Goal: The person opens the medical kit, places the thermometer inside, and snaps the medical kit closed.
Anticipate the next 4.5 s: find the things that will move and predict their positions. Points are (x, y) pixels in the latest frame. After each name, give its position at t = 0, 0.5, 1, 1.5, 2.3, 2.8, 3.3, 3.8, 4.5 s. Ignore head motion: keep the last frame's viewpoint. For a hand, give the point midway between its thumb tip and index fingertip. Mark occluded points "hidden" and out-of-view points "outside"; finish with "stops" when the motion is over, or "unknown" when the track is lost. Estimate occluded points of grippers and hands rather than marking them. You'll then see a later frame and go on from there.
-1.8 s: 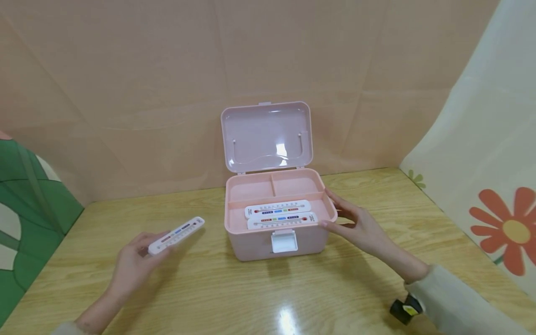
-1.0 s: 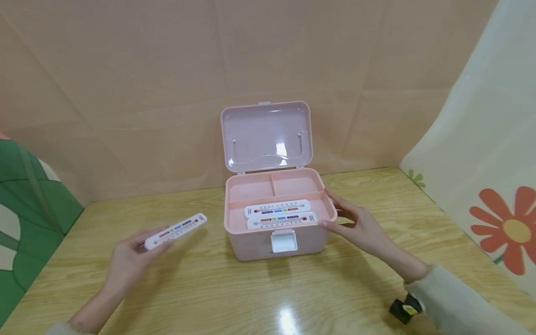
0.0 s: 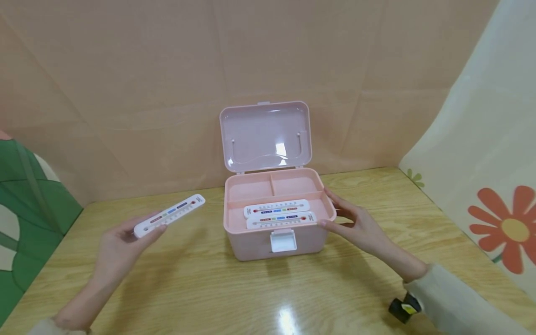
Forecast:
white thermometer with colored scale: (170, 215) (167, 211) (169, 207) (182, 205) (202, 200) (214, 200) (228, 201) (241, 204) (261, 205)
left hand: (169, 221) (166, 218) (167, 215) (180, 212) (201, 206) (213, 206) (227, 207) (241, 209) (262, 209)

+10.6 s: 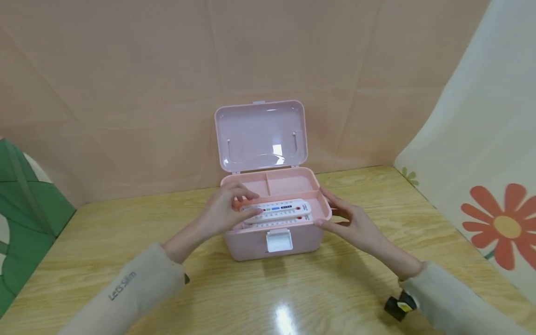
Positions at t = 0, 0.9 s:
left hand: (270, 207) (256, 192)

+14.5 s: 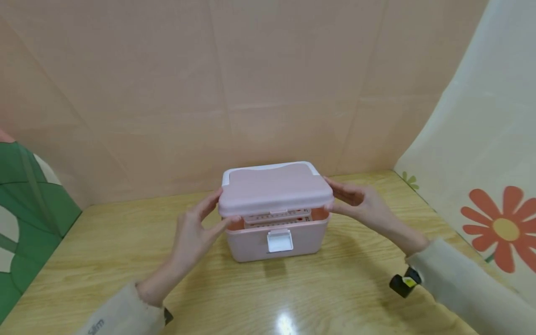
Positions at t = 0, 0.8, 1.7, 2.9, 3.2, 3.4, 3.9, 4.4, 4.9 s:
left hand: (239, 204) (241, 214) stops
right hand: (336, 193) (335, 202) (335, 205) stops

